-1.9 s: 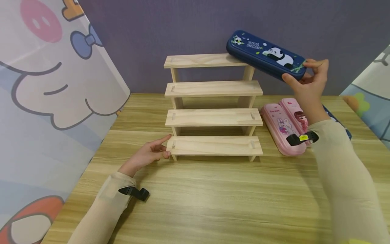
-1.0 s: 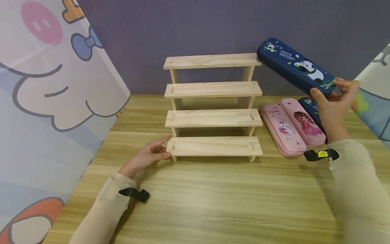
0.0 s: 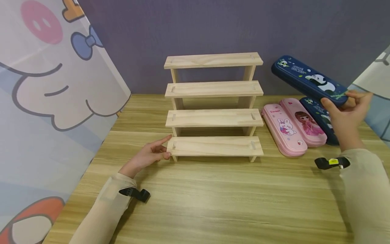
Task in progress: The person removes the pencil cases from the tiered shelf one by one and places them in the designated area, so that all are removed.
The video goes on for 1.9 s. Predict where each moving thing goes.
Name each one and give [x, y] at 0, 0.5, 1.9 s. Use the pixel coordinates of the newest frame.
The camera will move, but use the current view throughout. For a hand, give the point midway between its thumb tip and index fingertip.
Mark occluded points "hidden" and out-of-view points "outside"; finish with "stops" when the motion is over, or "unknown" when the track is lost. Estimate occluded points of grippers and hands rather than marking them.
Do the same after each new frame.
dark blue panda pencil case: [310, 81] [314, 87] [340, 101]
right hand: [343, 94] [348, 97] [374, 109]

